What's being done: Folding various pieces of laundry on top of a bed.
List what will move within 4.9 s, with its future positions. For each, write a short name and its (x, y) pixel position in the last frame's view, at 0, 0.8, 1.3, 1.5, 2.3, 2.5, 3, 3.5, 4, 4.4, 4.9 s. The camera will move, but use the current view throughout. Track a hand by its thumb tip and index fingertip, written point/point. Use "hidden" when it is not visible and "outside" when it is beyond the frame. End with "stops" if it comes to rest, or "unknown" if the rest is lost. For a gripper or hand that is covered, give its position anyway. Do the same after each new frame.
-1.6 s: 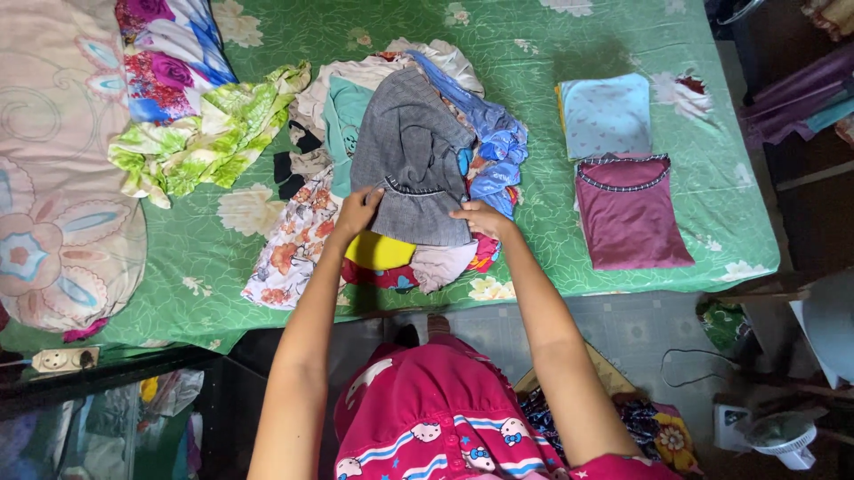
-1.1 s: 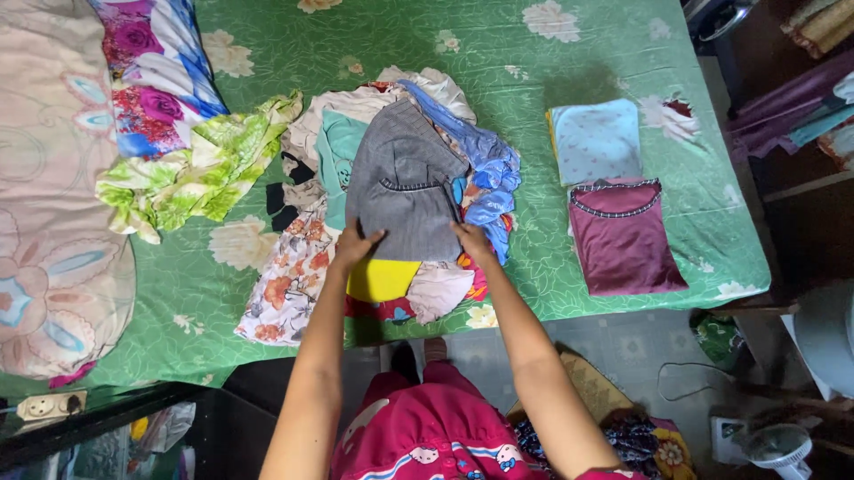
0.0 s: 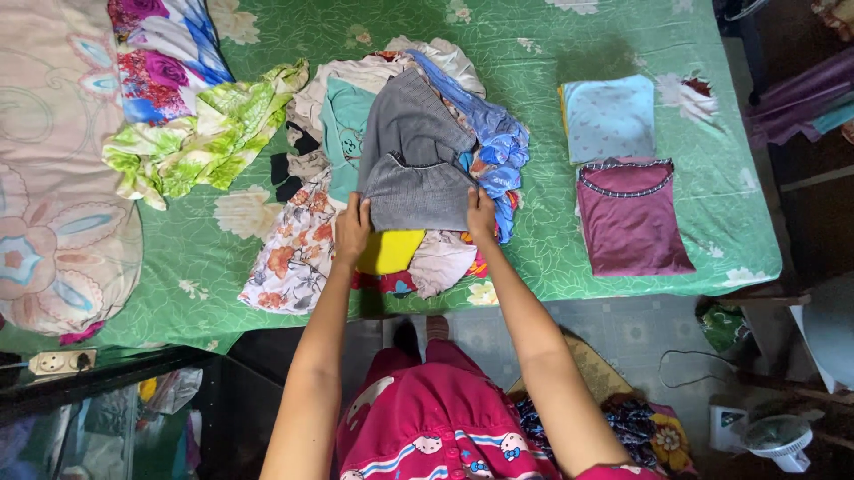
gray garment with plaid trim: (415, 160) (422, 172) (422, 169) (420, 167) (415, 178) (420, 171) (425, 174) (424, 179) (426, 167) (427, 165) (419, 162)
left hand: (366, 199)/(360, 196) (390, 234)/(378, 227) (400, 256)/(373, 212) (395, 259)/(405, 226) (381, 238)/(381, 243) (375, 221)/(374, 221) (350, 159)/(359, 165) (376, 196)/(378, 195) (391, 234)/(394, 196) (390, 224)/(397, 203) (398, 226)/(396, 218)
right hand: (471, 186)/(471, 188) (476, 216)/(484, 233) (459, 240)/(485, 205) (460, 269)/(456, 222) (466, 232)/(467, 235) (473, 210)/(469, 209) (481, 178)/(481, 180) (479, 197)/(482, 200) (453, 227)/(464, 185) (456, 235)/(454, 199) (456, 233)/(455, 208)

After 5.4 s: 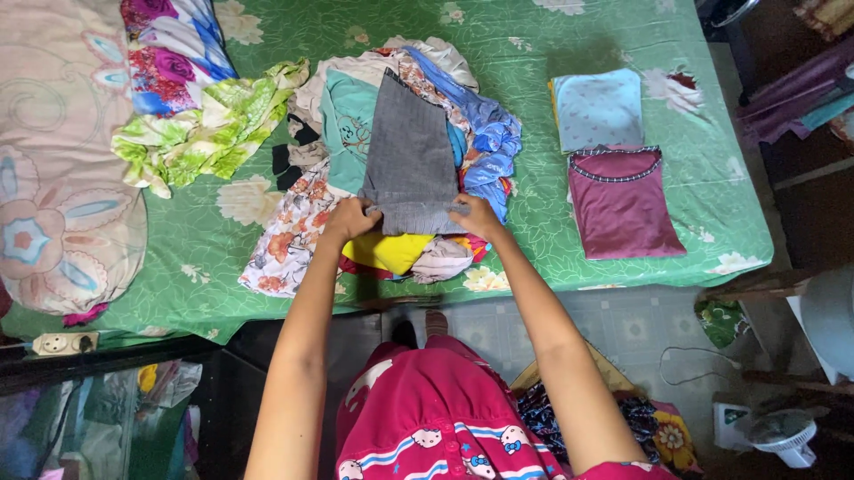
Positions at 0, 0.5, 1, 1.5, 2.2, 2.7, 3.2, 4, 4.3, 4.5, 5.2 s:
gray garment with plaid trim: (411, 163) (409, 159) (408, 157) (405, 169) (401, 181) (398, 165) (396, 167) (416, 162) (421, 163) (429, 164) (524, 134)
left hand: (379, 215)/(373, 210) (363, 174)/(357, 180) (362, 115)/(354, 122) (373, 103)/(360, 115) (378, 136)/(374, 140) (362, 125)/(363, 128) (357, 131)/(358, 137) (366, 139)/(369, 135) (372, 138)/(376, 139) (379, 132)/(384, 138) (474, 104)/(479, 108)
right hand: (449, 217)/(454, 202) (450, 178)/(459, 171) (455, 143)/(458, 149) (456, 147)/(459, 155) (432, 148)/(436, 163) (432, 133)/(434, 143) (430, 133)/(437, 139) (457, 134)/(457, 142) (464, 139)/(464, 145) (473, 137)/(471, 148) (570, 103)/(567, 118)

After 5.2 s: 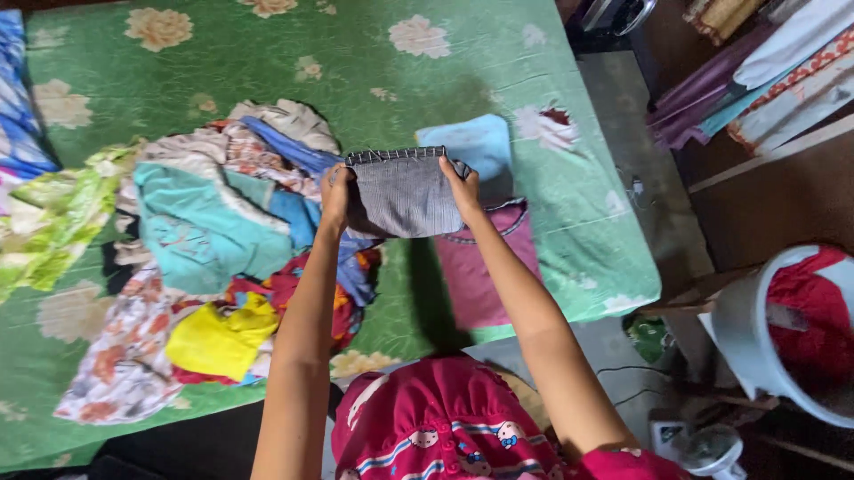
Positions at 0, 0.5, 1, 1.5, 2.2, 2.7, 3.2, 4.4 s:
gray garment with plaid trim: (403, 192) (448, 170) (444, 201) (438, 201) (444, 200) (448, 184) (446, 188) (442, 201)
left hand: (345, 168)/(352, 169) (394, 148)/(399, 154) (396, 171)/(400, 175) (390, 164)/(392, 173) (396, 173)/(391, 182) (400, 154)/(393, 158) (380, 181)/(381, 194) (408, 220)/(413, 229)
right hand: (443, 158)/(446, 171) (479, 123)/(482, 134) (462, 151)/(469, 164) (473, 158)/(471, 168) (484, 155)/(490, 159) (482, 139)/(485, 138) (506, 148)/(504, 149) (485, 200)/(486, 215)

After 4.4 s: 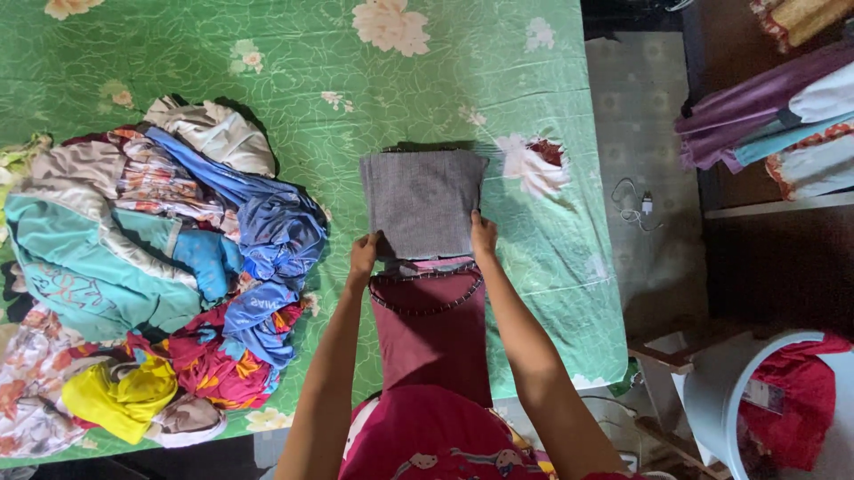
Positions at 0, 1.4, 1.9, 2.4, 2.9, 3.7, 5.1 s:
left hand: (377, 228)/(384, 236) (402, 179)/(394, 152) (417, 191)/(409, 166) (368, 163)/(354, 163) (379, 162)/(379, 171) (420, 185)/(418, 160) (383, 235)/(376, 240)
right hand: (474, 209)/(474, 222) (451, 164)/(461, 140) (445, 185)/(464, 158) (465, 161)/(474, 157) (477, 164)/(483, 167) (454, 181)/(476, 157) (488, 222)/(486, 229)

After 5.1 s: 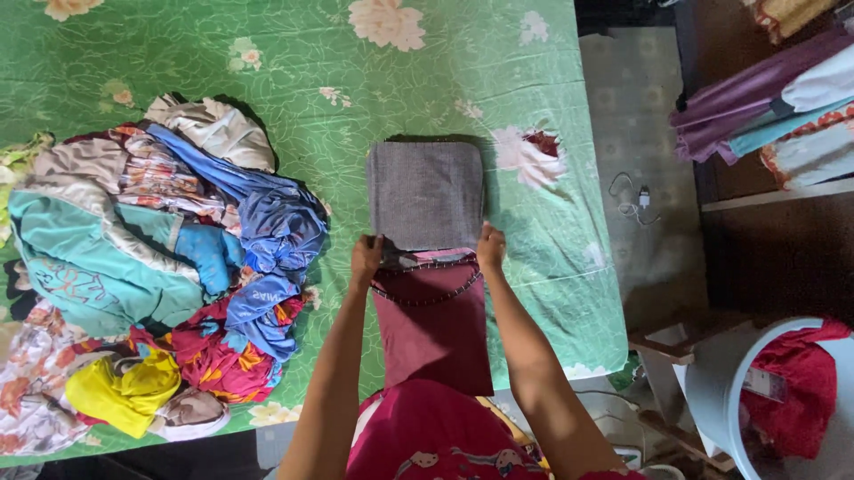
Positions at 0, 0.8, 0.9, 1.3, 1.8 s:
left hand: (382, 233)/(375, 238) (404, 229)/(394, 203) (383, 228)/(361, 204) (368, 189)/(367, 191) (377, 176)/(358, 168)
right hand: (486, 220)/(484, 227) (447, 223)/(462, 194) (466, 215)/(490, 195) (483, 176)/(484, 178) (461, 161)/(479, 149)

